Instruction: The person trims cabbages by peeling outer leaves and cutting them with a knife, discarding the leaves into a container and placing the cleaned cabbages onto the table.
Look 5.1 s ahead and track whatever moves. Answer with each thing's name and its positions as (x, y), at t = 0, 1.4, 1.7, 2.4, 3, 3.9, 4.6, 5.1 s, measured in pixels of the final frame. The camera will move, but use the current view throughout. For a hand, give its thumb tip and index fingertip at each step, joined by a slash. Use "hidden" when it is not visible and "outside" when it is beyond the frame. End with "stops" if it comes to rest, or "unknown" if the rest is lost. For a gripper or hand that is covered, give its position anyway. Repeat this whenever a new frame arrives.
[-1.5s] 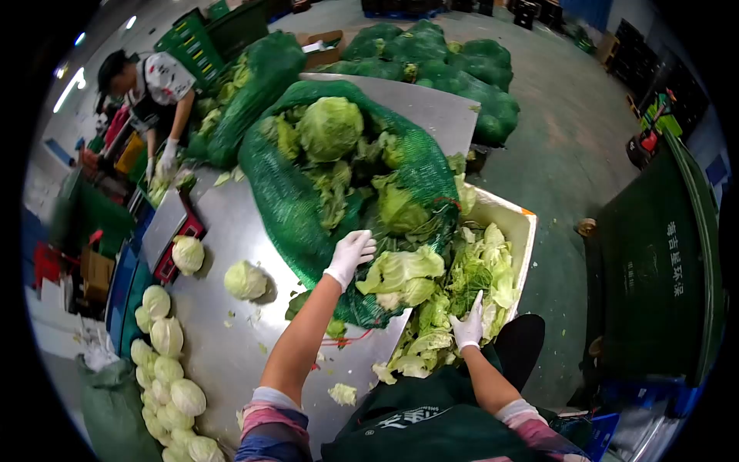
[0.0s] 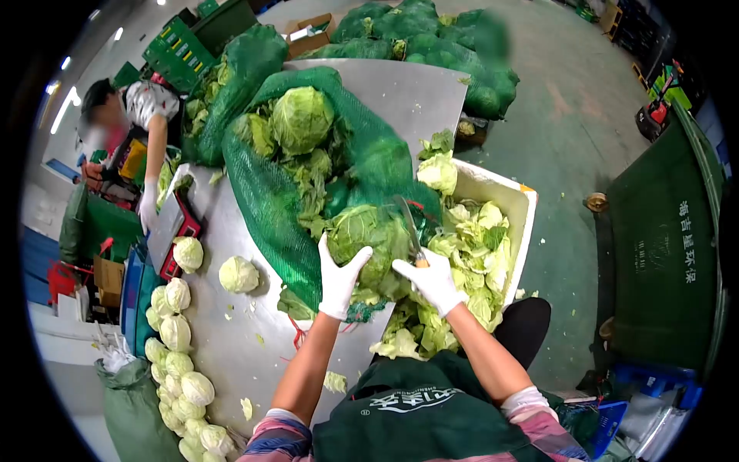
large leafy cabbage: (369, 246) (374, 327) (363, 326) (368, 314) (351, 334) (369, 333) (371, 328) (363, 332)
small knife: (413, 234) hidden (431, 290) hidden hidden hidden hidden hidden
left hand: (368, 252)/(331, 231) (382, 342)/(330, 297) (366, 329)/(332, 305) (380, 313)/(340, 296) (345, 350)/(326, 327) (367, 341)/(346, 312) (377, 328)/(347, 307) (357, 337)/(341, 315)
right hand: (396, 266)/(404, 265) (406, 288)/(412, 282) (428, 310)/(435, 298) (415, 319)/(418, 312) (391, 346)/(386, 312) (393, 315)/(400, 306) (380, 323)/(393, 301) (427, 306)/(441, 300)

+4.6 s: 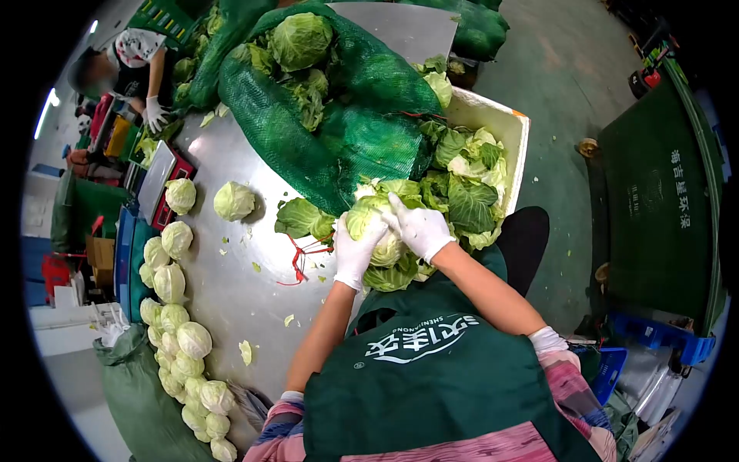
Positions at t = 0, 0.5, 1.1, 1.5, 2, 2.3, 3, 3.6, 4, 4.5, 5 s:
large leafy cabbage: (375, 231) (367, 238) (359, 236) (375, 230) (374, 226) (376, 228) (372, 230) (364, 238) (369, 231) (371, 239) (365, 234)
small knife: hidden hidden (413, 202) (379, 203) (393, 197) (401, 193) (416, 187) hidden hidden hidden hidden
left hand: (382, 229)/(349, 213) (361, 239)/(342, 221) (345, 236)/(324, 236) (392, 232)/(350, 206) (380, 219)/(354, 203) (381, 231)/(357, 206) (382, 241)/(334, 223) (362, 257)/(327, 235) (391, 245)/(341, 220) (382, 266)/(345, 222) (370, 246)/(341, 223)
right hand: (386, 218)/(397, 198) (430, 212)/(443, 209) (405, 224)/(419, 207) (391, 217)/(394, 187) (385, 202)/(387, 185) (386, 193)/(403, 193) (407, 202)/(417, 203) (400, 210)/(413, 208) (385, 223)/(393, 192) (393, 207)/(407, 196) (383, 236)/(411, 192)

